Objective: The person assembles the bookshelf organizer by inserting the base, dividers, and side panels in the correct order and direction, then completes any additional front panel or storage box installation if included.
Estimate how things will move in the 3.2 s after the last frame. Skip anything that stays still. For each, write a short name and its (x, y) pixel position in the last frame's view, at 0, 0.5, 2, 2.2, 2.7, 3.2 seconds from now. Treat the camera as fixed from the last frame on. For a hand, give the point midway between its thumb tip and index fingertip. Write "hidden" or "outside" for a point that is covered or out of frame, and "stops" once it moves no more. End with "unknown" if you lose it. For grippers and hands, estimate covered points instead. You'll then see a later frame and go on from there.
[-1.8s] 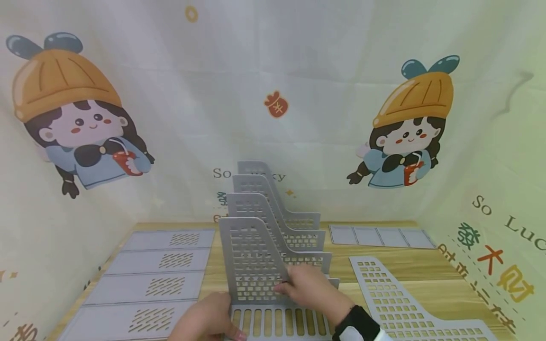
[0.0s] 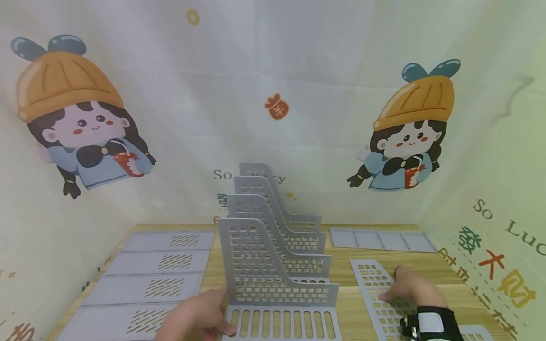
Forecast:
gray L-shaped lattice side panel: (394, 313) (401, 303) (386, 307) (382, 307) (381, 304) (356, 307)
left hand: (232, 298) (233, 300) (230, 297) (229, 297) (225, 316) (226, 321)
right hand: (372, 280) (375, 261) (381, 280) (381, 281) (386, 313) (363, 320)

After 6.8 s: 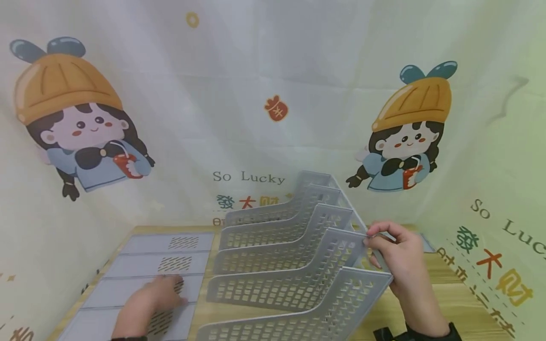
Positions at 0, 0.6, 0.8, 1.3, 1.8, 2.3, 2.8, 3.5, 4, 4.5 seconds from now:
gray file rack with dividers: (305, 252) (294, 256) stops
gray L-shaped lattice side panel: (333, 314) (313, 320) (314, 320) (310, 315) (310, 314) (310, 314) (309, 314) stops
large gray four-section flat panel: hidden (150, 282) (149, 282) (149, 283) (158, 286) (167, 287) (168, 286) (164, 282) stops
right hand: (350, 230) (329, 233) (320, 257) (327, 265) (327, 265) (331, 264) (325, 264) (320, 263) stops

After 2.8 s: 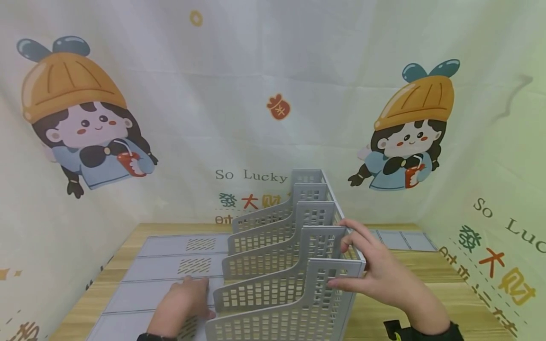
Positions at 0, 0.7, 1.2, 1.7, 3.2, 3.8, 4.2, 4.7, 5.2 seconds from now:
gray L-shaped lattice side panel: (310, 311) (307, 311) (307, 312) (307, 312) (307, 313) (305, 315) (299, 317) stops
left hand: (211, 292) (221, 291) (220, 290) (216, 275) (223, 267) (222, 266) (216, 261) (229, 239) (226, 241)
right hand: (326, 262) (321, 261) (321, 261) (319, 261) (319, 263) (317, 265) (312, 269) stops

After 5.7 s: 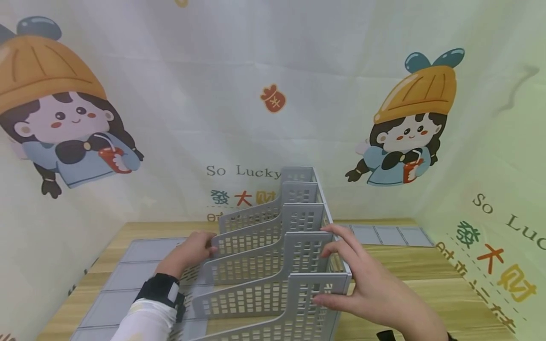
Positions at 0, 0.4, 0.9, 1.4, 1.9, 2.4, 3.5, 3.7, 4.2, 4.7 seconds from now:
left hand: (218, 241) (209, 233) (217, 217) (217, 216) (221, 209) (223, 213) (220, 246) (219, 247) (216, 251) (216, 251)

